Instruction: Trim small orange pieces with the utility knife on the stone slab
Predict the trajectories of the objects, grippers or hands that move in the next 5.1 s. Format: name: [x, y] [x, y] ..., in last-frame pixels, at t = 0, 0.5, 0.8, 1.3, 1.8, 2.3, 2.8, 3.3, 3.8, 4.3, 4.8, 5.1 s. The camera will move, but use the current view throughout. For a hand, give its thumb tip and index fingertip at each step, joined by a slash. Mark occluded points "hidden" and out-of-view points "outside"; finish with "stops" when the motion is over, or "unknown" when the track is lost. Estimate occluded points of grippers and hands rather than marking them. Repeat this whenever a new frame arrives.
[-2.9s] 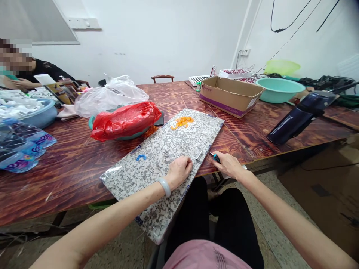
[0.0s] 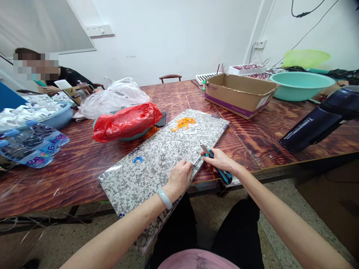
blue and black utility knife: [216, 162] [216, 163] [216, 164] [216, 164] [215, 164] [206, 171] [205, 171] [202, 168] [198, 166] [203, 173] [203, 172] [211, 177]
left hand: [192, 168]/[193, 171] [193, 166]/[193, 168] [193, 166]/[193, 169] [192, 166]/[193, 168] [193, 166]/[193, 168] [192, 167]/[192, 168] [192, 167]/[192, 169] [191, 171]/[190, 170] [189, 170]/[188, 174] [180, 168]/[180, 170] [189, 170]/[189, 172] [193, 167]/[192, 169]
right hand: [204, 159]/[202, 155] [204, 159]/[202, 155] [204, 159]/[202, 156] [205, 160]/[202, 156] [206, 162]/[206, 163] [204, 173]/[205, 173] [203, 174]/[205, 172] [203, 173]/[205, 171] [203, 172]/[203, 170] [206, 177]/[208, 176] stops

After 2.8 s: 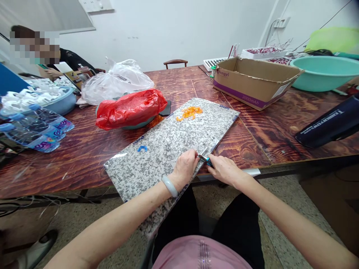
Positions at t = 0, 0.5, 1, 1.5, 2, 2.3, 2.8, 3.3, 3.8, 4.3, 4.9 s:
blue and black utility knife: [211, 163] [208, 160] [204, 158] [209, 165] [209, 165] [217, 170] [219, 142] [227, 144] [225, 156] stops
left hand: [197, 159]/[198, 161] [197, 162]/[195, 161] [195, 161]/[193, 166] [185, 159]/[185, 161] [195, 161]/[194, 163] [199, 158]/[198, 161] [192, 164]/[199, 160] [198, 160]/[199, 162] stops
right hand: [209, 166]/[211, 165] [209, 165]/[211, 163] [209, 164]/[209, 162] [212, 170]/[213, 168] [212, 170]/[213, 168] [212, 170]/[215, 170] [212, 142]/[214, 143] [219, 141]/[218, 140] [213, 149]/[211, 146] stops

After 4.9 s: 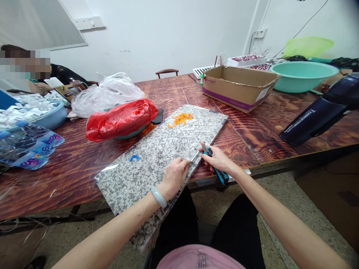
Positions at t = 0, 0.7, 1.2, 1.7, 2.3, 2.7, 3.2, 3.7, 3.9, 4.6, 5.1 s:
blue and black utility knife: [214, 161] [213, 162] [216, 161] [202, 168] [200, 166] [197, 165] [200, 168] [203, 170] [204, 171] [206, 150] [216, 147]
left hand: [190, 166]/[191, 165] [189, 166]/[192, 165] [187, 165]/[190, 164] [187, 166]/[189, 166] [187, 168]/[188, 166] [184, 168]/[184, 171] [164, 157]/[164, 160] [185, 167]/[185, 170] [184, 167]/[184, 169] [188, 169]/[188, 170] [190, 166]/[190, 168]
right hand: [202, 155]/[200, 151] [201, 156]/[199, 152] [204, 156]/[203, 155] [200, 171]/[202, 170] [201, 171]/[203, 169] [199, 169]/[201, 166] [202, 173]/[204, 171] [203, 176]/[206, 175] [202, 176]/[205, 174] [201, 151]/[202, 151] [208, 145]/[208, 144]

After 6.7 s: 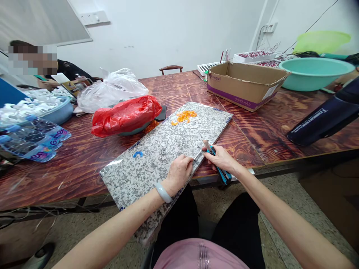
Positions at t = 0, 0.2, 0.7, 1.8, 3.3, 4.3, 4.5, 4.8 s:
blue and black utility knife: [217, 161] [217, 161] [217, 162] [207, 167] [203, 166] [216, 160] stops
right hand: [204, 154]/[202, 150] [205, 154]/[202, 150] [205, 154]/[202, 150] [203, 168]/[206, 169] [204, 169]/[206, 168] [204, 152]/[202, 149] stops

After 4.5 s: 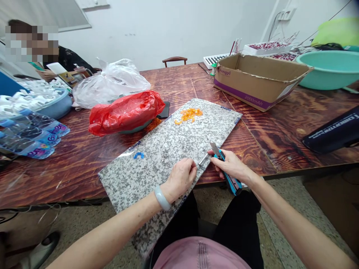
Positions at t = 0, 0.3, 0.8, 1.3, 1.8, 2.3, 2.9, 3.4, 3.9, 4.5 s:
blue and black utility knife: [225, 167] [227, 165] [212, 171] [212, 172] [210, 173] [205, 167] [211, 174] [230, 173] [228, 160] [222, 145]
right hand: [211, 159]/[208, 154] [213, 157]/[211, 154] [208, 174]/[213, 174] [210, 176]/[213, 175] [211, 176]/[213, 175] [209, 175]/[210, 172] [211, 181]/[214, 177] [222, 170]/[224, 172] [220, 157]/[221, 158] [219, 147]/[219, 146]

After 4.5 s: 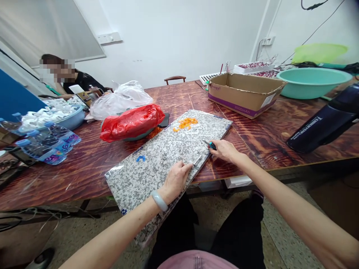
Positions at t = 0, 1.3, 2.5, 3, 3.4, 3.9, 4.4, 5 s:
blue and black utility knife: [214, 147] [217, 164] [216, 166] [216, 166] [217, 166] [215, 169] [206, 170] [202, 169]
right hand: [211, 148]/[212, 148] [206, 158]/[203, 154] [205, 158]/[203, 155] [205, 159]/[202, 155] [206, 158]/[204, 154] [205, 163]/[207, 167] [203, 172]/[206, 173] [203, 173]/[205, 171]

